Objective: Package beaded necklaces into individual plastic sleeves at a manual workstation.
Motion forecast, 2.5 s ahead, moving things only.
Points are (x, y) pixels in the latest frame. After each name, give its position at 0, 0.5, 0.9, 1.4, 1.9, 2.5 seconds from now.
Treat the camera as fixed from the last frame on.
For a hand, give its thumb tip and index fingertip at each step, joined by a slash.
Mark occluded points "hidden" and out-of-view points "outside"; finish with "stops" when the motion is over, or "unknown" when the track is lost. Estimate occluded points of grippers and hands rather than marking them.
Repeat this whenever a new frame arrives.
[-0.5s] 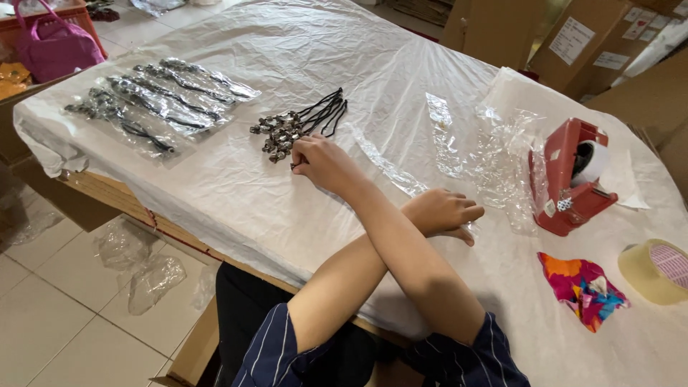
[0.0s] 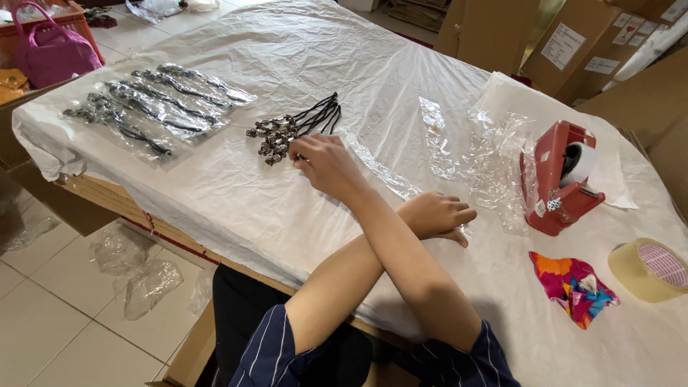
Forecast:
beaded necklace with black cord: (304, 153) (374, 109) (584, 215) (528, 231) (534, 239) (526, 238)
clear plastic sleeve: (394, 181) (394, 181) (393, 181) (403, 177) (412, 182) (407, 181)
left hand: (466, 249)/(463, 221) (467, 242)/(462, 220) (474, 231)/(457, 203) (482, 220)/(470, 195) (480, 230)/(475, 205) (478, 227)/(471, 211)
right hand: (291, 164)/(294, 160) (407, 54)/(408, 50) (644, 101)/(612, 96) (524, 219)/(526, 198) (493, 226)/(503, 218) (491, 227)/(494, 219)

